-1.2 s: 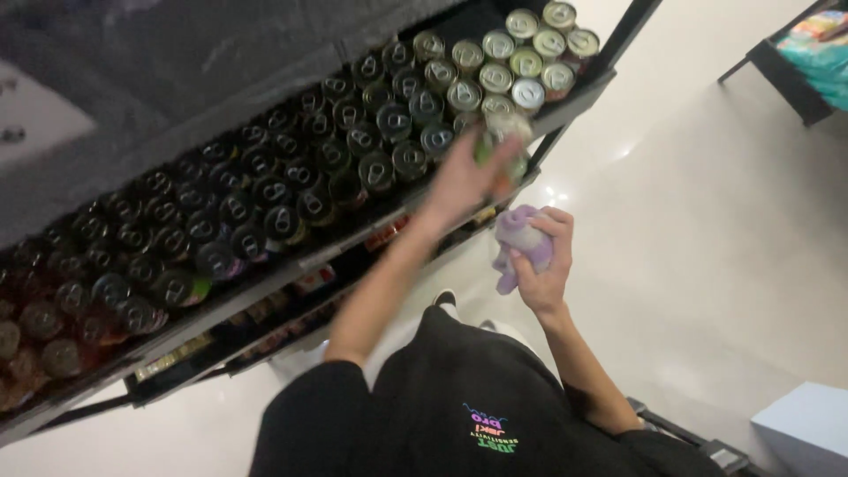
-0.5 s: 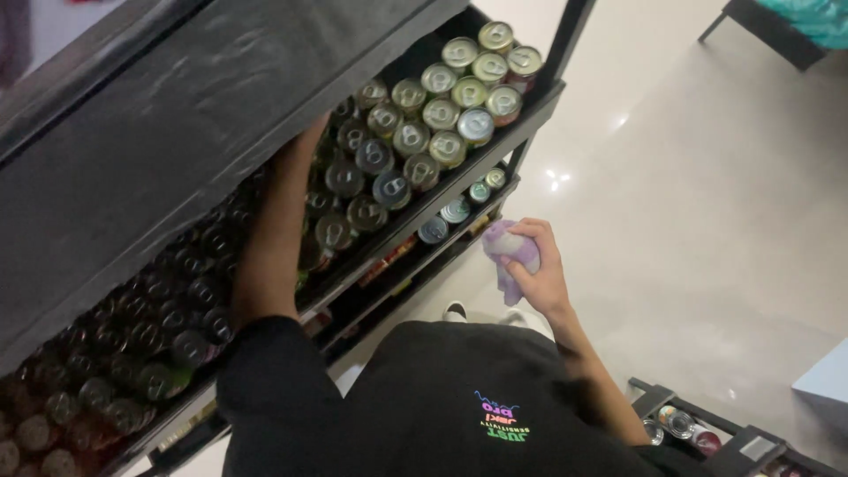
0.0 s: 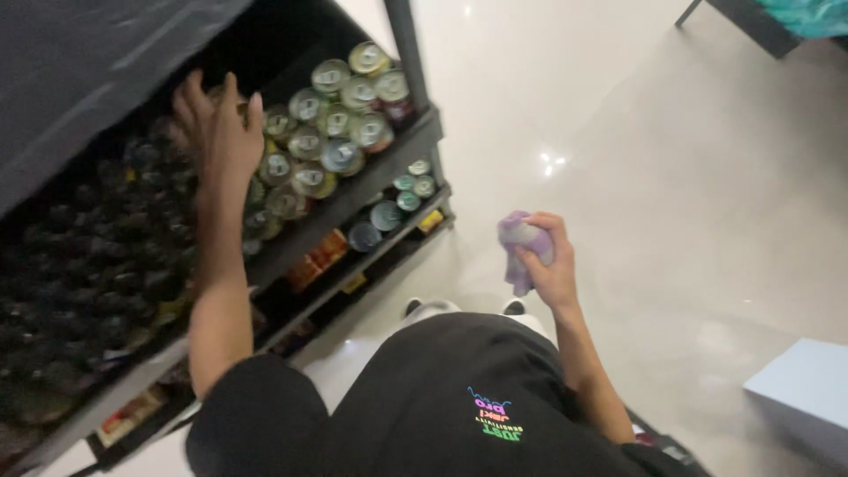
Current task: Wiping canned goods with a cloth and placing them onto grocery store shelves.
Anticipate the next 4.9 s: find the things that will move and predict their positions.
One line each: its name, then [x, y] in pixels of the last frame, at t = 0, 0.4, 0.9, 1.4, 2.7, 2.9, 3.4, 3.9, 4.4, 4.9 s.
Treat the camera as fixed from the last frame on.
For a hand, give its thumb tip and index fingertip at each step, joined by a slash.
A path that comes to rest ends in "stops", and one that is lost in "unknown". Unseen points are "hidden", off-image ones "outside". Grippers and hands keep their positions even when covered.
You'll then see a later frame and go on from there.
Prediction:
purple and gray cloth: [525, 246] [654, 174] [732, 5] outside outside outside [625, 12] [600, 105] [466, 265] [332, 377]
left hand: [256, 102]/[235, 84] [479, 152]/[469, 129] [637, 8]/outside outside outside outside outside outside [734, 349]/[739, 423] outside
right hand: [521, 247]/[527, 222] [651, 171]/[659, 146] [727, 4]/outside outside outside outside [628, 11]/[613, 34] [601, 104]/[582, 120] [462, 265]/[441, 275] [330, 377]/[309, 381]

